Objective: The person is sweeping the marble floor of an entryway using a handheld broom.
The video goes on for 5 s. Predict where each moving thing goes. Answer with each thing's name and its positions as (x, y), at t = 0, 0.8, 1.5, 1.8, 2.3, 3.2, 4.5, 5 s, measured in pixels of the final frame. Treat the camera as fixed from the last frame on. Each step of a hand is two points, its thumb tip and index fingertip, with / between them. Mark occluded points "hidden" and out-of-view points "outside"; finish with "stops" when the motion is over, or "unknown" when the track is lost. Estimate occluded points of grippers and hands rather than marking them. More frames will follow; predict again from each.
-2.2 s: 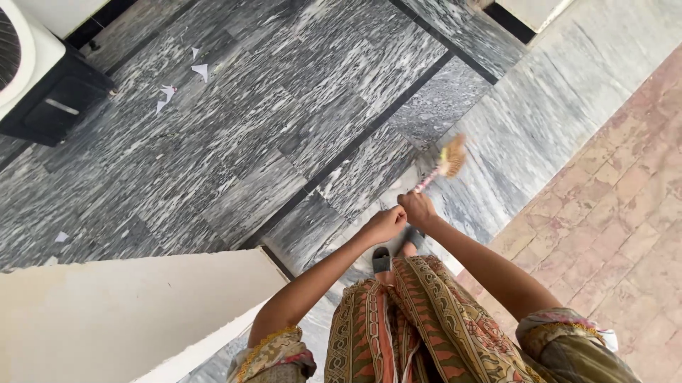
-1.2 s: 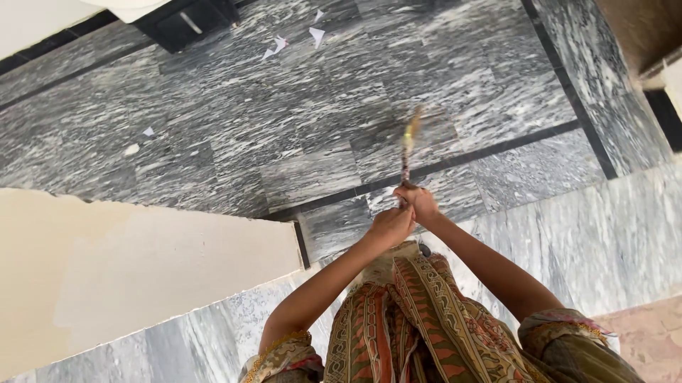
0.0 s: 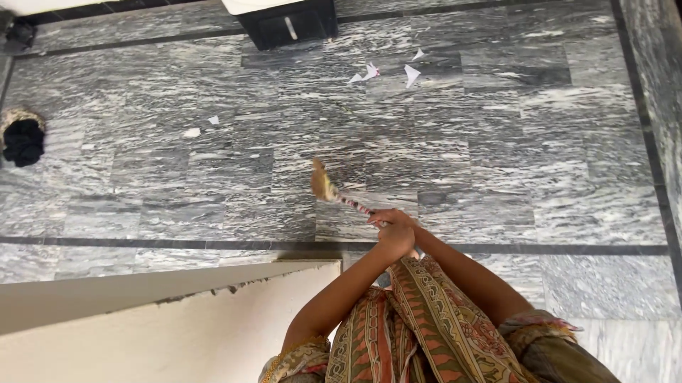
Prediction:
straw broom with patterned handle: (341, 198) (323, 155) (319, 133) (321, 98) (304, 101) (278, 57) (219, 33) (226, 25)
left hand: (412, 258)/(400, 246) (397, 207)/(387, 202) (354, 162)/(349, 162) (339, 143)/(333, 138) (324, 137)/(321, 133) (267, 102)/(268, 101) (226, 88)/(227, 82) (237, 51)/(237, 48)
right hand: (380, 227)/(372, 220) (369, 191)/(358, 188) (332, 150)/(331, 147) (330, 135)/(328, 132) (314, 134)/(312, 129) (269, 100)/(266, 96) (230, 82)/(227, 79) (235, 60)/(233, 54)

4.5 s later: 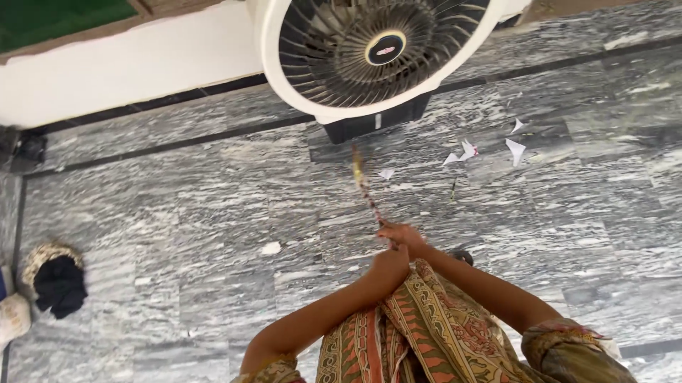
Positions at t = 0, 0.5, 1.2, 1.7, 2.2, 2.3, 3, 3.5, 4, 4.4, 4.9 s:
straw broom with patterned handle: (363, 186) (366, 172) (543, 201) (451, 134) (552, 192) (564, 184) (508, 108) (606, 118) (564, 13) (585, 45) outside
large triangular white paper scrap: (516, 151) (516, 151) (516, 151) (516, 151) (648, 161) (679, 184) (666, 234) stops
jagged white paper scrap: (468, 151) (468, 151) (468, 151) (468, 151) (590, 196) (647, 187) stops
small triangular white paper scrap: (518, 126) (518, 126) (518, 126) (518, 126) (518, 126) (518, 126) (518, 126) (604, 181) (633, 169) stops
pink and white scrap: (475, 151) (475, 151) (475, 151) (475, 151) (572, 200) (612, 233) (646, 273) stops
left hand: (403, 265)/(398, 254) (400, 212)/(394, 204) (504, 226)/(504, 221) (472, 193)/(465, 197) (501, 211)/(495, 210) (509, 205)/(501, 203) (502, 141)/(490, 141) (564, 109)/(555, 109) outside (606, 31)/outside outside
right hand: (384, 241)/(378, 236) (377, 207)/(371, 199) (500, 223)/(498, 216) (455, 178)/(452, 171) (496, 212)/(499, 204) (507, 208)/(507, 199) (489, 138)/(491, 129) (554, 117)/(562, 112) (541, 45)/(549, 32) (561, 58)/(571, 45) outside

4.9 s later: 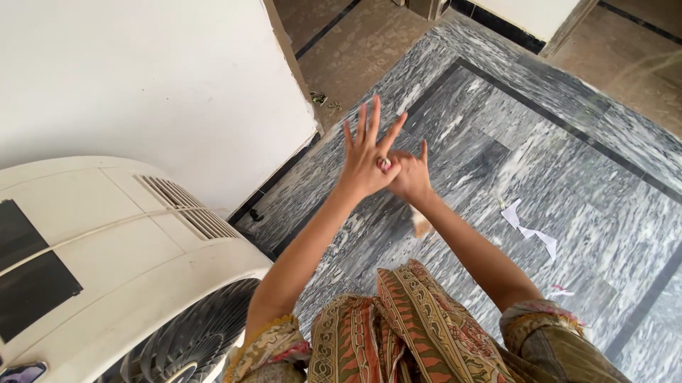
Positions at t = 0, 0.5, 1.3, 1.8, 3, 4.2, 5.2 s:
straw broom with patterned handle: (410, 204) (377, 179) (406, 182) (363, 155) (423, 100) (340, 19) outside
clump of green leaves: (321, 99) (321, 99) (321, 99) (321, 99) (321, 99) (321, 99) (379, 57)
left hand: (396, 160)/(405, 114) (396, 177)/(405, 147) (410, 144)/(413, 101) (374, 157)/(373, 134) (436, 91)/(432, 80) (378, 9)/(376, 1) (323, 6)/(330, 0)
right hand: (380, 172)/(385, 161) (381, 186)/(382, 172) (393, 161)/(396, 150) (363, 169)/(364, 154) (417, 112)/(420, 106) (360, 35)/(358, 29) outside

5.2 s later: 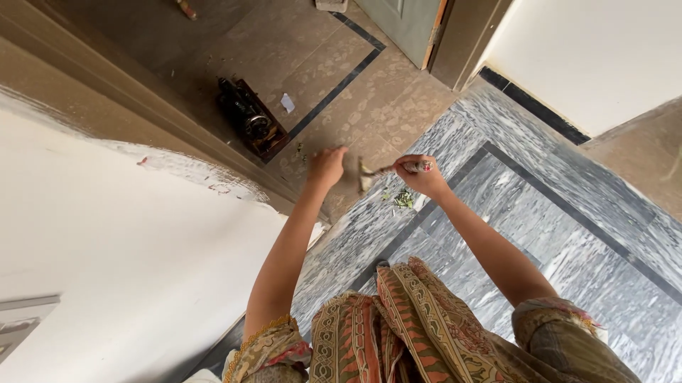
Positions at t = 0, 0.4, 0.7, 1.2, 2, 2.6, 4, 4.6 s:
straw broom with patterned handle: (382, 171) (318, 149) (342, 184) (353, 173) (477, 207) (342, 173) (386, 194) (409, 184)
clump of green leaves: (403, 199) (399, 190) (399, 190) (435, 209) (481, 234) (488, 239) stops
left hand: (338, 162)/(346, 151) (307, 155)/(312, 141) (308, 158)/(314, 147) (349, 154)/(354, 144) (409, 167)/(415, 164) (347, 176)/(352, 172) (571, 272)/(544, 251) (393, 142)/(387, 94)
right hand: (397, 168)/(396, 166) (340, 152)/(336, 151) (362, 184)/(361, 183) (364, 176)/(361, 174) (510, 197)/(508, 196) (354, 190)/(350, 183) (398, 179)/(402, 170) (435, 196)/(435, 190)

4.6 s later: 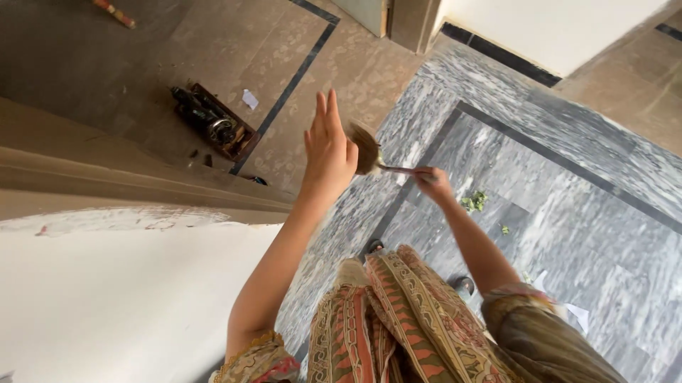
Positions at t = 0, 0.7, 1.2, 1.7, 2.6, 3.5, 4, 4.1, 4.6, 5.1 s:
straw broom with patterned handle: (387, 168) (466, 180) (574, 254) (666, 259) (653, 300) (575, 176) (534, 112) (508, 103) (664, 122) (621, 74)
large triangular white paper scrap: (578, 316) (578, 316) (578, 316) (578, 316) (596, 325) hidden hidden hidden hidden hidden
jagged white paper scrap: (540, 282) (540, 282) (540, 282) (540, 282) (577, 318) hidden hidden hidden hidden hidden
clump of green leaves: (473, 201) (473, 201) (572, 242) outside (651, 292) stops
left hand: (349, 140)/(331, 93) (523, 205)/(542, 173) (534, 231)/(543, 206) (575, 246)/(584, 225) (524, 229)/(528, 213) (469, 155)/(472, 147) (473, 148)/(474, 140) (471, 147)/(472, 140) (504, 138)/(502, 131) (557, 124)/(554, 116)
right hand: (415, 175)/(414, 170) (501, 191)/(498, 184) (601, 250)/(601, 245) outside (659, 263)/(664, 268) (578, 164)/(579, 166) (566, 112)/(561, 107) (544, 118)/(541, 112) (677, 117)/(674, 117) (665, 88)/(660, 85)

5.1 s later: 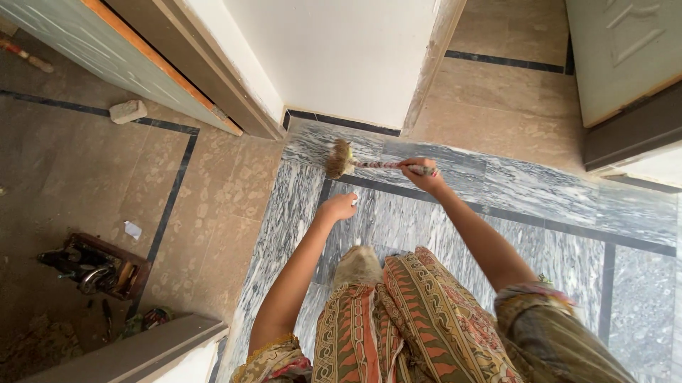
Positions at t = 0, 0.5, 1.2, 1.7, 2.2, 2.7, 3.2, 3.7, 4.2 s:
straw broom with patterned handle: (368, 165) (412, 165) (324, 123) (423, 131) (440, 150) (592, 210) (494, 166) (578, 218) (571, 212)
left hand: (353, 207)/(354, 197) (331, 199)/(332, 190) (307, 174)/(308, 168) (334, 158)/(336, 152) (386, 175)/(387, 168) (436, 191)/(436, 185) (486, 191)/(498, 164) (502, 199)/(509, 188) (528, 240)/(532, 219)
right hand: (402, 169)/(400, 165) (432, 146)/(432, 148) (345, 130)/(345, 127) (452, 133)/(453, 133) (478, 169)/(476, 165) (618, 196)/(619, 204) (525, 185)/(522, 177) (596, 210)/(600, 220) (605, 208)/(599, 205)

